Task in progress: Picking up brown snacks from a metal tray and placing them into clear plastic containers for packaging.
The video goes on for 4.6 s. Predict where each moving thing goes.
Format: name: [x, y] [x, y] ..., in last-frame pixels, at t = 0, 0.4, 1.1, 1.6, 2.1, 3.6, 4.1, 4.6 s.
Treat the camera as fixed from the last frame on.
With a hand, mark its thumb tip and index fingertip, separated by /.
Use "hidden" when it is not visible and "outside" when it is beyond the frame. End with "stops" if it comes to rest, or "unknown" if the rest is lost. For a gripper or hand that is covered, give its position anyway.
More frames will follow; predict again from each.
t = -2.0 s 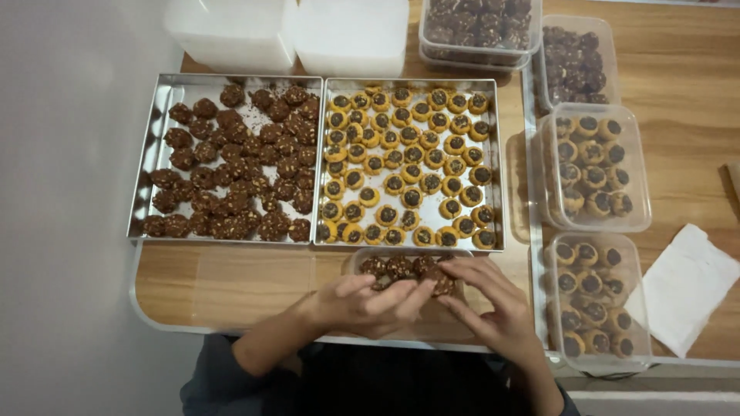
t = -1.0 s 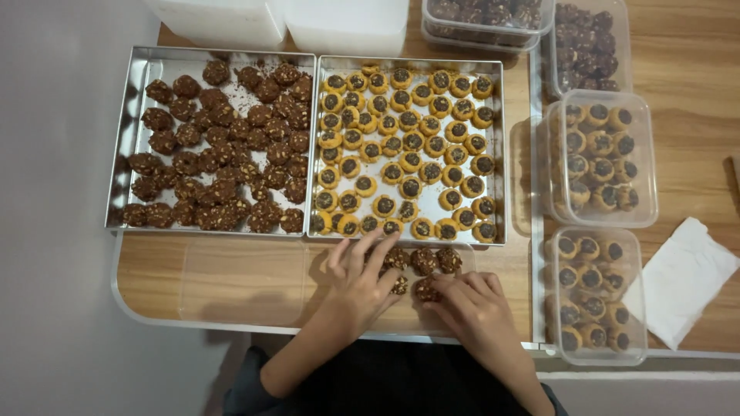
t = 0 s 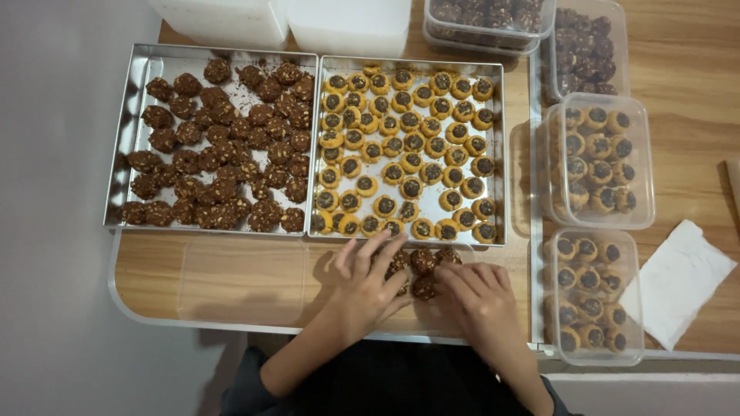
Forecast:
left hand: [413, 299]/[402, 278] [414, 299]/[410, 265] [399, 303]/[391, 276] [398, 299]/[390, 278] [394, 303]/[384, 281] [178, 149]/[172, 141] [229, 153]/[201, 139] [236, 158]/[212, 136]
right hand: [442, 293]/[437, 269] [434, 280]/[429, 256] [433, 304]/[435, 279] [426, 296]/[436, 285] [426, 298]/[435, 283] unknown

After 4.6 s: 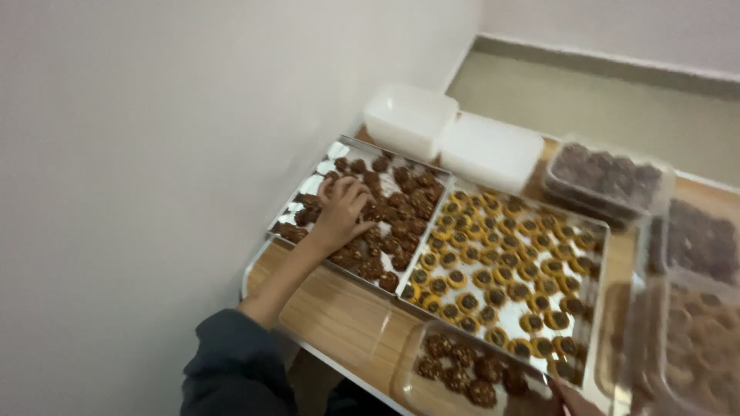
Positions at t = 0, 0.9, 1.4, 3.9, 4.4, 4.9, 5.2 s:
brown nutty snack ball: [356, 182] [356, 182] [356, 182] [353, 179] [403, 237] [478, 366] [471, 372]
left hand: [375, 225]/[370, 205] [500, 415]/[523, 401] [508, 415]/[521, 393] [339, 187]/[346, 175] [409, 254]/[405, 224] [480, 374]/[480, 346] [454, 370]/[464, 351]
right hand: [556, 408]/[549, 374] [588, 411]/[594, 398] [586, 412]/[590, 398] [575, 385]/[560, 387] [568, 397]/[566, 382] [478, 386]/[485, 363] [483, 387]/[478, 359]

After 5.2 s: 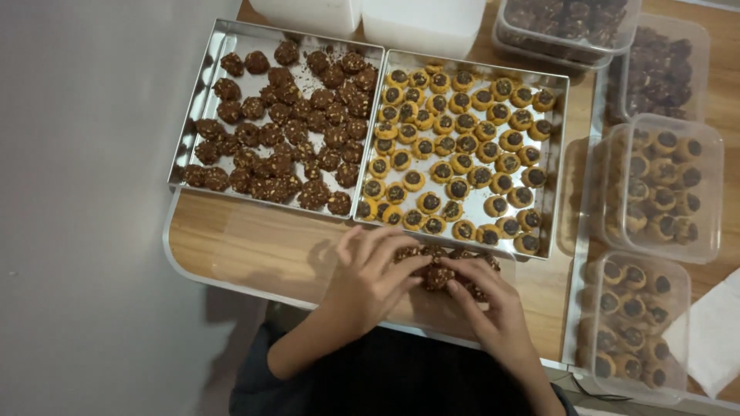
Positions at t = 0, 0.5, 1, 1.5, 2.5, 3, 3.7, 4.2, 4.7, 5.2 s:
brown nutty snack ball: [436, 276] [404, 304] [401, 300] stops
left hand: [418, 278]/[425, 258] [389, 286]/[393, 282] [380, 286]/[397, 290] [379, 286]/[398, 290] [381, 285]/[399, 281] [381, 285]/[396, 279] [381, 288]/[399, 282] [378, 291]/[407, 285] [382, 287]/[407, 286] [389, 291]/[418, 286]
right hand: [450, 286]/[440, 259] [411, 308]/[400, 295] [416, 310]/[413, 291] [418, 310]/[407, 300] [408, 314]/[407, 292] [421, 311]/[412, 292] [439, 305]/[441, 278] [458, 301]/[462, 276] [482, 298]/[484, 276] [485, 304]/[494, 270]

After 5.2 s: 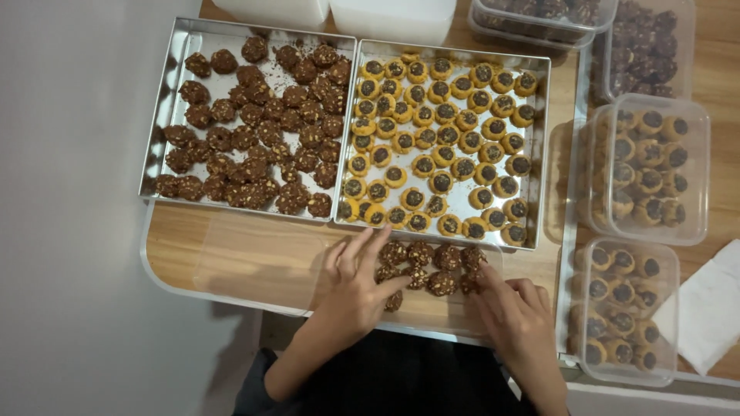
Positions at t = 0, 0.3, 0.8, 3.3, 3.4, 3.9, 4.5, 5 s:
brown nutty snack ball: [179, 135] [179, 135] [179, 135] [165, 127] [206, 156] [415, 296] [422, 305] [420, 304]
left hand: [379, 291]/[408, 284] [386, 291]/[399, 276] [337, 262]/[340, 258] [180, 137]/[150, 106] [216, 157]/[182, 135] [413, 308]/[407, 278] [412, 315]/[405, 294] [421, 284]/[416, 290]
right hand: [477, 298]/[484, 264] [492, 292]/[496, 264] [457, 307]/[450, 282] unknown

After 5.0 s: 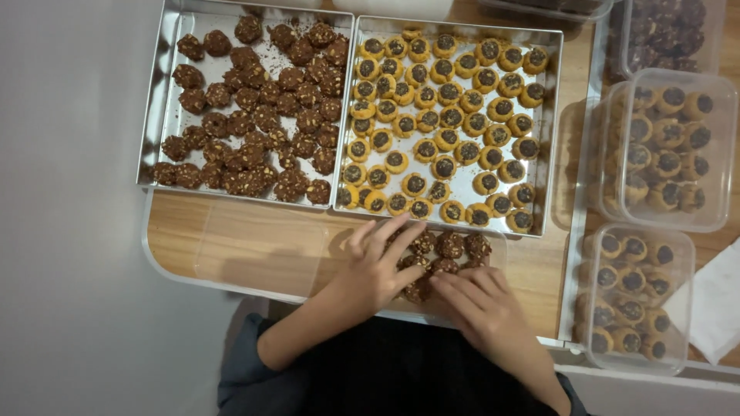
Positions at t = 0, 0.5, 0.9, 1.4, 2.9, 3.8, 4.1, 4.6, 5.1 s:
brown nutty snack ball: [188, 76] [188, 76] [188, 76] [188, 76] [188, 76] [188, 76] [188, 76] [184, 64] [272, 148]
left hand: [417, 270]/[412, 276] [422, 256]/[417, 265] [418, 263]/[416, 265] [416, 268]/[424, 260] [401, 283]/[399, 261] [168, 116]/[152, 93] [191, 73]/[170, 83] [202, 57]/[172, 57] [199, 55]/[173, 52]
right hand: [443, 303]/[434, 278] [431, 301]/[416, 285] [422, 300]/[418, 284] [456, 293]/[438, 270] [492, 276]/[495, 255] [530, 236]/[523, 221] [527, 236]/[520, 219] [523, 236]/[522, 215] [530, 239]/[526, 220]

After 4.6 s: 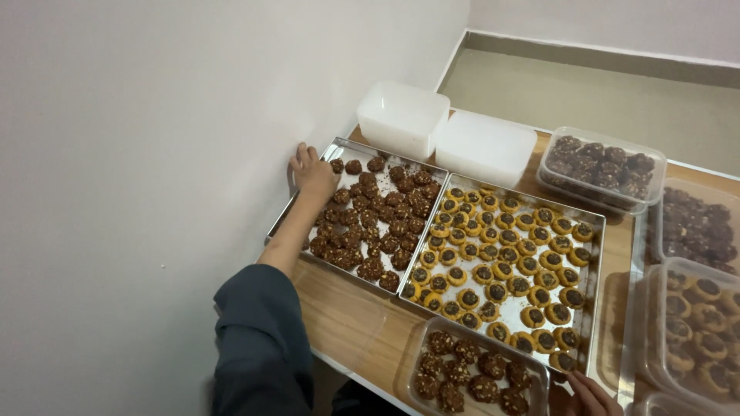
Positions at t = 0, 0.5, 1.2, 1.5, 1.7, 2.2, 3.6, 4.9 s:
brown nutty snack ball: [327, 179] [368, 243] [477, 413] outside outside outside outside outside
left hand: [341, 178]/[323, 174] [341, 176]/[327, 171] outside/[480, 403] outside outside outside [487, 385]/[497, 388] outside/[482, 389]
right hand: [569, 402]/[569, 377] [575, 400]/[570, 377] [583, 411]/[576, 391] outside/[583, 398] outside/[583, 401] outside/[577, 405] outside outside/[508, 388]

